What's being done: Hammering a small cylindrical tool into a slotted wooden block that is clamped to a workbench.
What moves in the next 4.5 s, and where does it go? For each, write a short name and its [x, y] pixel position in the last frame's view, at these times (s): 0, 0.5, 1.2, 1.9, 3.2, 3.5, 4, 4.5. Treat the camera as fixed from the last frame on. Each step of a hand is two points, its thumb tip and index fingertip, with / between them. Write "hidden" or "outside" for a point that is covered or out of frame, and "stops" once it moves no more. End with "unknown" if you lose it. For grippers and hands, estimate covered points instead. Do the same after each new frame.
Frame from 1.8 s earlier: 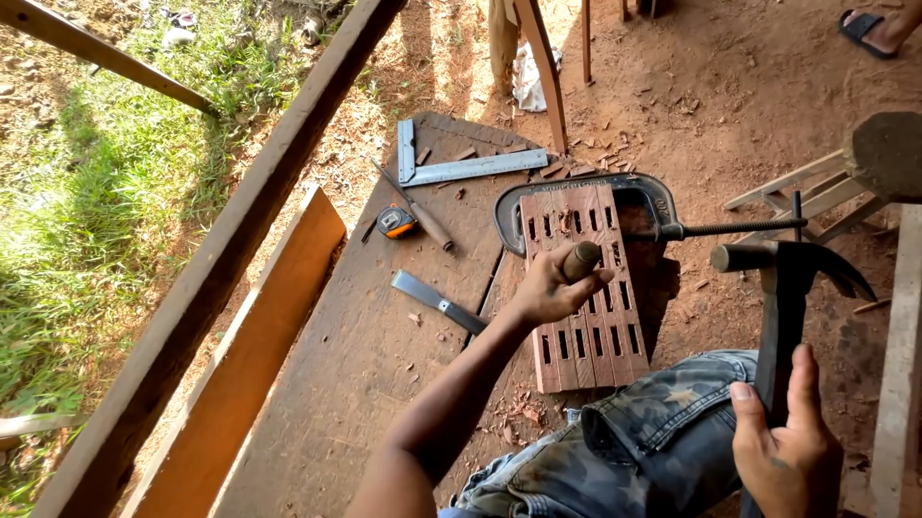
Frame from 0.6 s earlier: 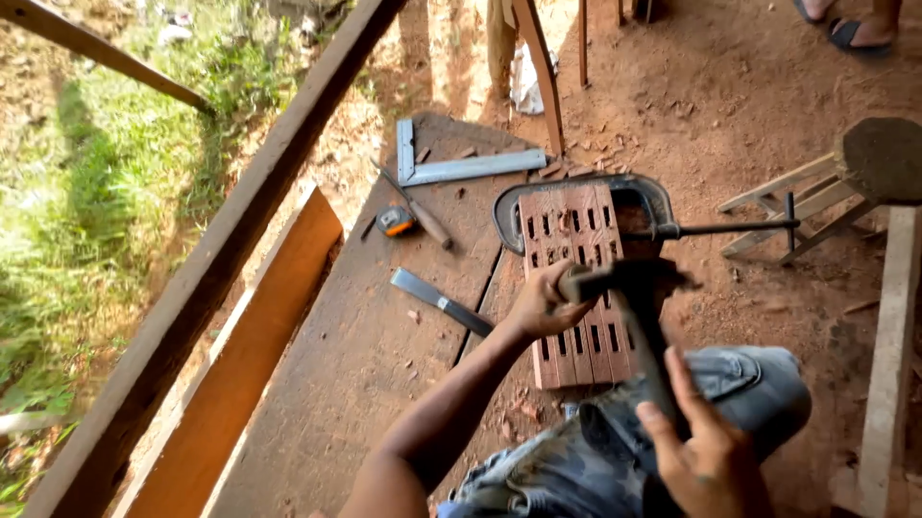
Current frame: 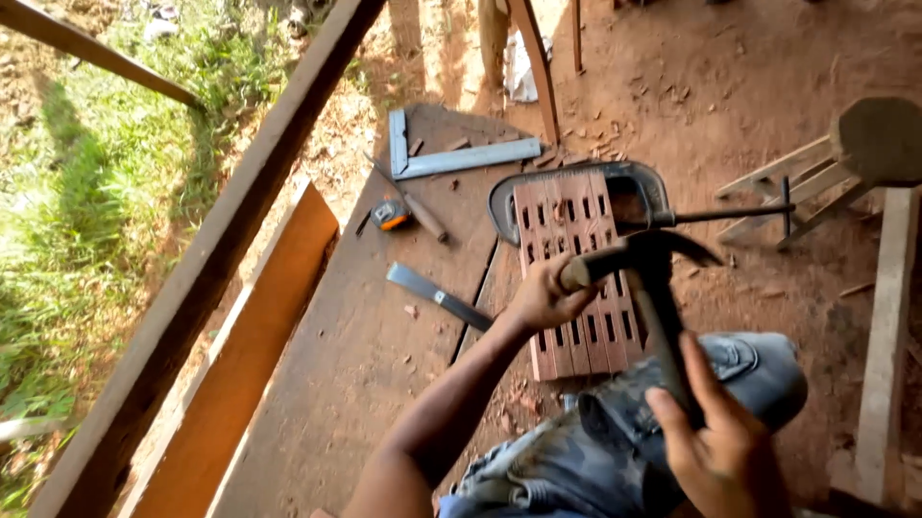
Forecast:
black claw hammer: [664, 325] [635, 349] [781, 332] [783, 326] [655, 331] [651, 345] [751, 317] [740, 312]
narrow chisel with round wooden handle: [565, 282] [543, 243] [539, 347] [549, 266] [560, 289] [541, 238] [514, 322] [515, 288]
left hand: [597, 286]/[594, 274] [573, 245]/[563, 257] [567, 337]/[566, 338] [582, 266]/[558, 273] [598, 296]/[611, 260] [572, 238]/[559, 252] [545, 305]/[533, 323] [522, 298]/[516, 299]
right hand: [658, 404]/[691, 340] [637, 403]/[658, 341] [751, 395]/[802, 351] [752, 384]/[808, 344] [646, 395]/[687, 355] [654, 404]/[682, 343] [730, 376]/[772, 327] [718, 373]/[761, 324]

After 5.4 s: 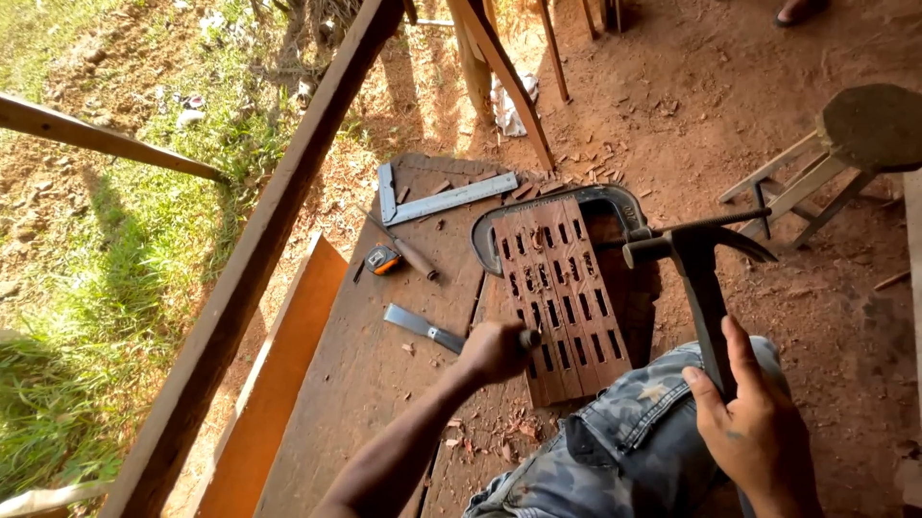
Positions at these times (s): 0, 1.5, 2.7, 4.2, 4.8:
black claw hammer: [707, 309] [706, 307] [695, 302] [694, 306] [794, 300]
narrow chisel with round wooden handle: [521, 341] [491, 258] [450, 392] stops
wide steel chisel with black handle: [432, 332] [432, 332] [440, 306] [520, 281] [527, 269]
left hand: [533, 328]/[519, 349] [523, 260]/[512, 234] [440, 298]/[439, 304] [554, 285]/[538, 282] [564, 270]/[553, 266]
right hand: [695, 375]/[730, 321] [697, 370]/[730, 315] [690, 373]/[718, 316] [692, 374]/[721, 318] [755, 365]/[823, 266]

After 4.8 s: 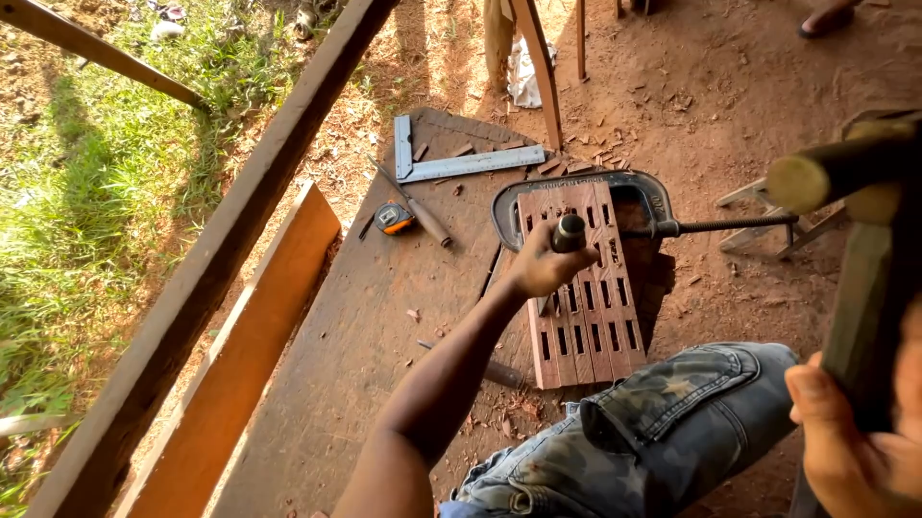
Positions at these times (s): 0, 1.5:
black claw hammer: [859, 317] [656, 344]
wide steel chisel with black handle: [562, 249] [549, 302]
left hand: [596, 256]/[584, 250] [579, 296]/[585, 283]
right hand: [805, 374]/[897, 286] [658, 410]/[680, 341]

